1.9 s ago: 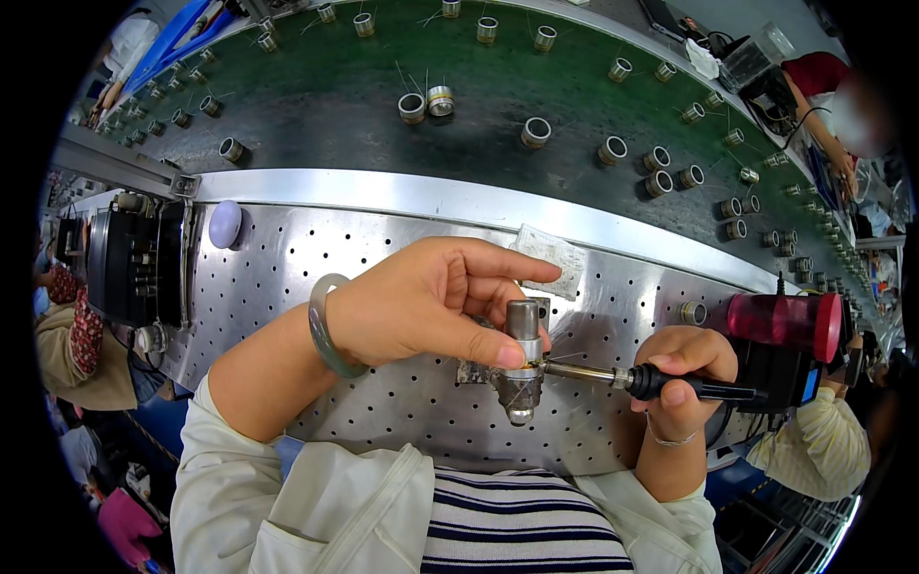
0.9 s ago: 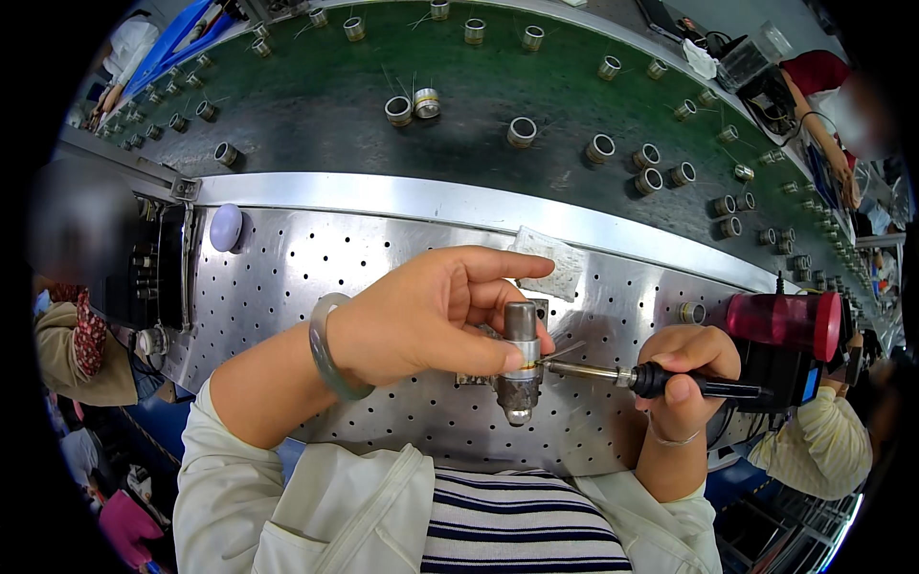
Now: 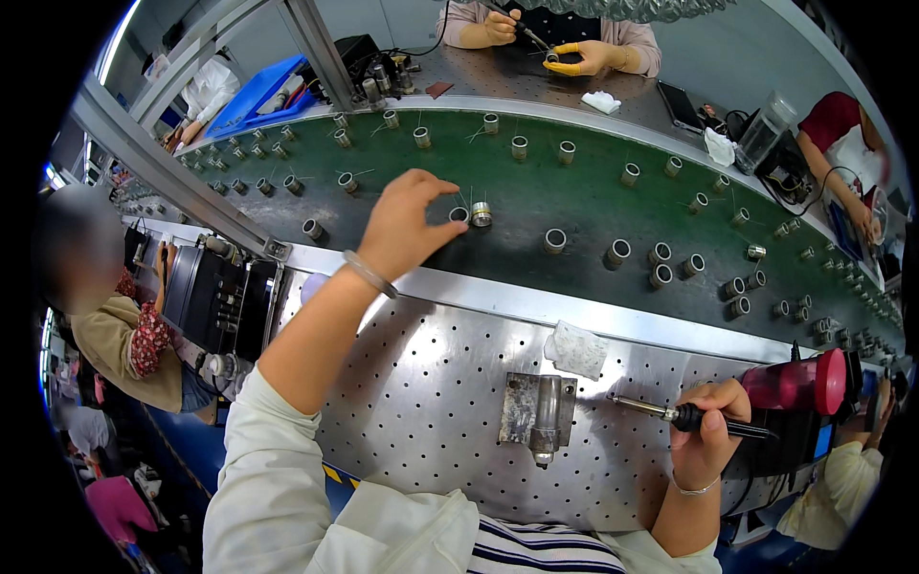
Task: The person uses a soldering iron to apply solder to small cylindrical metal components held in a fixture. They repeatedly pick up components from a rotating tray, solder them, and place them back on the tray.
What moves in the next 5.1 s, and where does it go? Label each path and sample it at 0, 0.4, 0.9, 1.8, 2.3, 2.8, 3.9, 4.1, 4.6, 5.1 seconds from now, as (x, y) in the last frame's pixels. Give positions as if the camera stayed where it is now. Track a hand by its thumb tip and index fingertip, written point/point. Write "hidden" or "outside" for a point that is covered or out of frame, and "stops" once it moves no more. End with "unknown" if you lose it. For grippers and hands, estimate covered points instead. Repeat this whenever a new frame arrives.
black-handled soldering iron: (689, 418) (694, 423) (702, 396) (658, 392) (632, 399) (629, 399) (630, 399) (638, 397) (618, 403) (627, 397)
small metal cylinder with wire leads: (458, 218) (426, 254) (454, 259) stops
small metal cylinder with wire leads: (481, 214) (481, 214) (538, 292) (563, 387) (559, 381) (558, 381) (551, 381) (549, 383) (537, 388) (541, 387)
left hand: (452, 215)/(446, 186) (441, 253)/(433, 210) (551, 306)/(552, 281) (550, 371)/(569, 315) (554, 384)/(569, 364) (545, 392)/(551, 377) (548, 388)/(578, 337) (540, 380)/(574, 332) (528, 387)/(557, 339) unknown
right hand: (715, 415)/(705, 405) (717, 420)/(708, 411) (724, 391)/(712, 387) (673, 389)/(670, 383) (643, 400)/(644, 389) (638, 404)/(640, 389) (638, 402)/(644, 390) (649, 400)/(651, 389) (631, 400)/(633, 390) (634, 402)/(637, 387)

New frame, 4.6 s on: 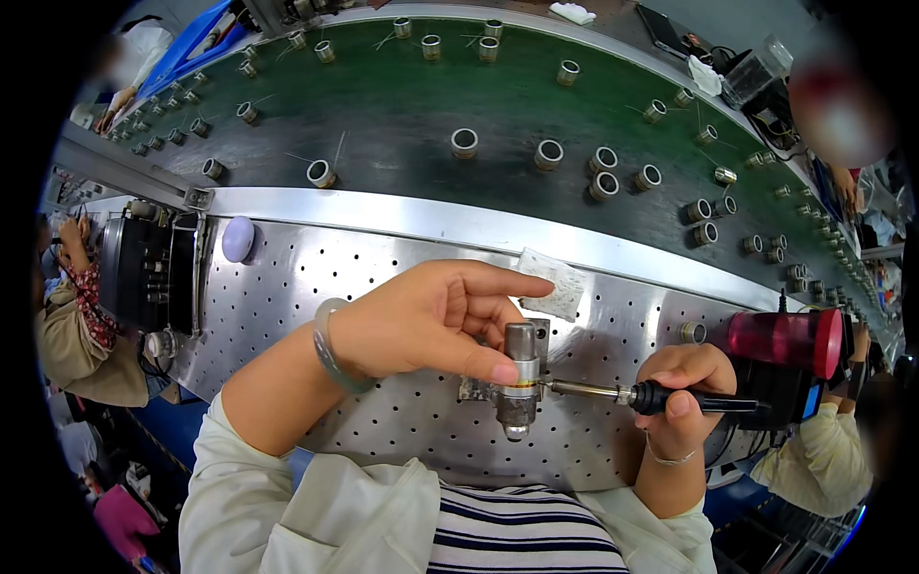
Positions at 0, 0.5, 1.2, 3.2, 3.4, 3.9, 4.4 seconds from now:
black-handled soldering iron: (650, 397) (660, 385) (650, 394) (653, 391) (652, 392) (650, 395) (665, 380)
right hand: (675, 397)/(670, 374) (673, 394)/(673, 367) (670, 408)/(665, 374) (680, 404)/(670, 371) (674, 405)/(667, 373) (659, 403)/(667, 376) (695, 386)/(690, 366)

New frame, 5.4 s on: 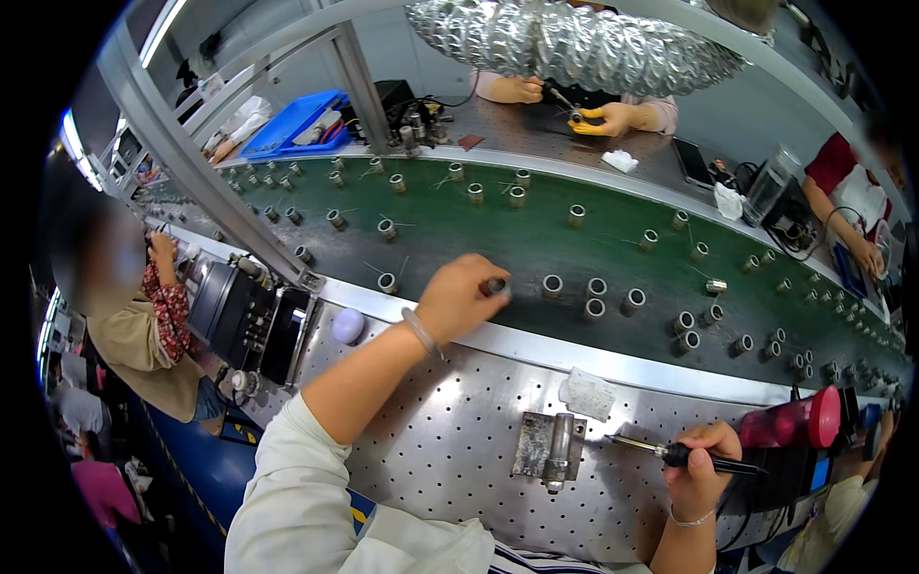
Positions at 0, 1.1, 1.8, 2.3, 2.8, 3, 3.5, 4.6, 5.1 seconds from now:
black-handled soldering iron: (678, 455) (645, 432) (634, 426) (628, 428) (625, 430) (630, 428) (644, 429) (630, 424) (626, 427)
small metal cylinder with wire leads: (497, 288) (572, 427) (574, 424) (570, 428) (568, 431) (571, 429) (569, 434) stops
left hand: (503, 301)/(509, 280) (573, 415)/(592, 392) (567, 412)/(573, 402) (559, 417)/(565, 406) (564, 410)/(590, 382) (567, 412)/(595, 379) (568, 408)/(593, 381) stops
right hand: (696, 449)/(691, 445) (659, 427)/(656, 423) (642, 426)/(645, 418) (635, 431)/(638, 421) (629, 434)/(636, 422) (636, 430)/(643, 420) (657, 427)/(657, 418) (636, 428)/(639, 417) (632, 430)/(637, 419)

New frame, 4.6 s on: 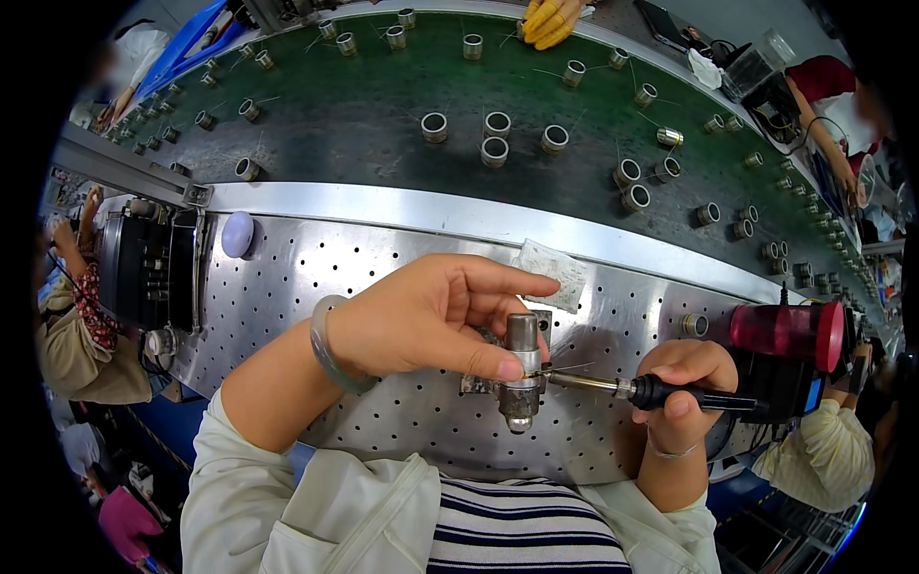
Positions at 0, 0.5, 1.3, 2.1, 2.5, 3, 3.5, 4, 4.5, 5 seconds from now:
black-handled soldering iron: (650, 392) (642, 396) (665, 395) (803, 484) (803, 492) (812, 463) (746, 419) (717, 385) (687, 388) (670, 377)
small metal cylinder with wire leads: (524, 367) (524, 368) (517, 360) (266, 96) stops
small metal cylinder with wire leads: (434, 128) (434, 128) (434, 128) (434, 128) (296, 141) (327, 149) (361, 158) stops
small metal cylinder with wire leads: (494, 151) (494, 151) (494, 151) (494, 151) (494, 151) (447, 122) (556, 368) (547, 358) stops
left hand: (513, 378)/(554, 290) (511, 378)/(551, 291) (492, 382)/(545, 285) (300, 78)/(304, 12) (311, 152)/(300, 100) (480, 131)/(433, 97) (552, 393)/(611, 332) (556, 366)/(586, 248) (556, 364)/(587, 312) (554, 363)/(563, 343)
right hand: (667, 405)/(665, 374) (655, 404)/(660, 377) (696, 399)/(689, 376) (842, 484)/(817, 453) (842, 481)/(819, 456) (847, 456)/(823, 432) (777, 412)/(758, 395) (744, 381)/(729, 366) (712, 385)/(704, 368) (689, 378)/(687, 360)

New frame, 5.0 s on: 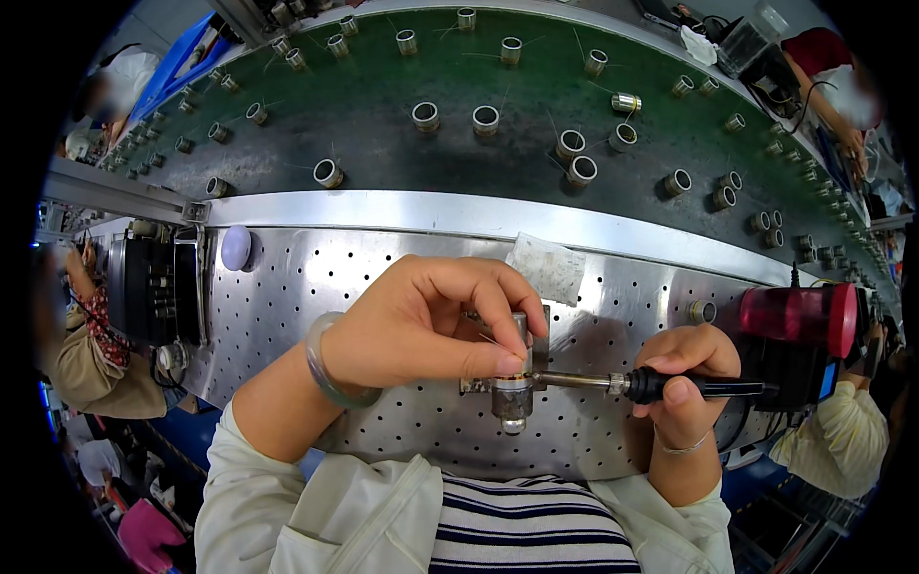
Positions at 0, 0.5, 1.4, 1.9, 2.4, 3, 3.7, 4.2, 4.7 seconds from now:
black-handled soldering iron: (645, 385) (633, 387) (627, 390) (627, 392) (648, 398) (632, 391) (621, 398) (626, 397) (625, 406)
left hand: (507, 374)/(513, 354) (495, 382)/(494, 362) (482, 380)/(505, 347) (502, 377)/(542, 283) (473, 372)/(529, 281) (490, 380)/(535, 284) (491, 381)/(532, 285) (493, 382)/(530, 286) (490, 388)/(528, 289)
right hand: (665, 387)/(666, 365) (652, 395)/(652, 367) (636, 402)/(646, 371) (637, 404)/(648, 375) (672, 400)/(671, 373) (648, 400)/(652, 371) (629, 410)/(641, 381) (642, 410)/(649, 379) (642, 414)/(648, 389)

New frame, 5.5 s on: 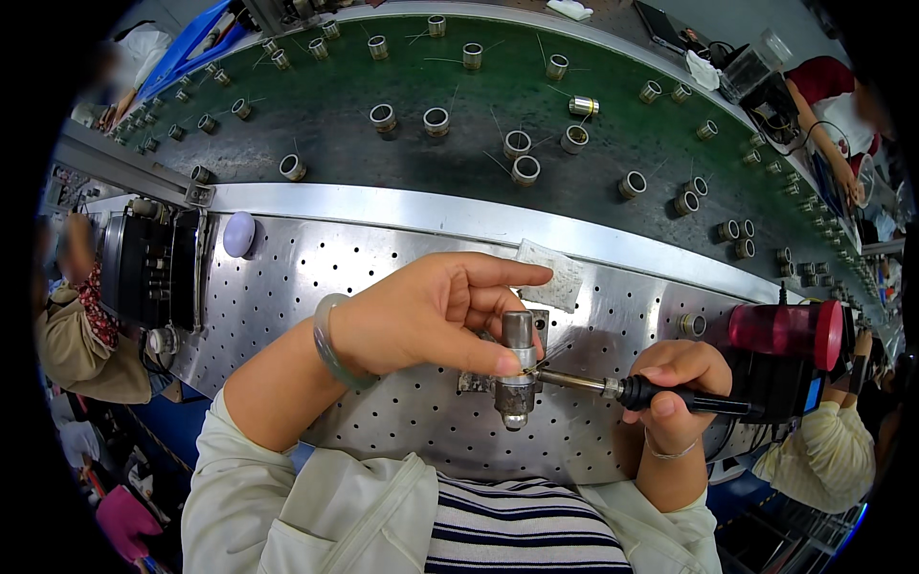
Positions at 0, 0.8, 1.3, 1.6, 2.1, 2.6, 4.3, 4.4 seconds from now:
black-handled soldering iron: (639, 393) (689, 494) hidden (776, 573) (734, 417) (684, 387) (645, 369) (645, 369)
small metal cylinder with wire leads: (518, 363) (526, 366) (243, 111) (257, 102) stops
small metal cylinder with wire leads: (382, 118) (382, 118) (382, 118) (382, 118) (497, 294) (513, 365) (520, 370) (520, 371)
left hand: (514, 372)/(551, 279) (437, 449)/(539, 297) (159, 92)/(150, 77) (226, 89)/(247, 33) (517, 317)/(545, 284) (530, 368)/(566, 296) (524, 362)/(536, 343) (523, 362)/(536, 344)
right hand: (649, 400)/(658, 377) (726, 497)/(716, 458) unknown

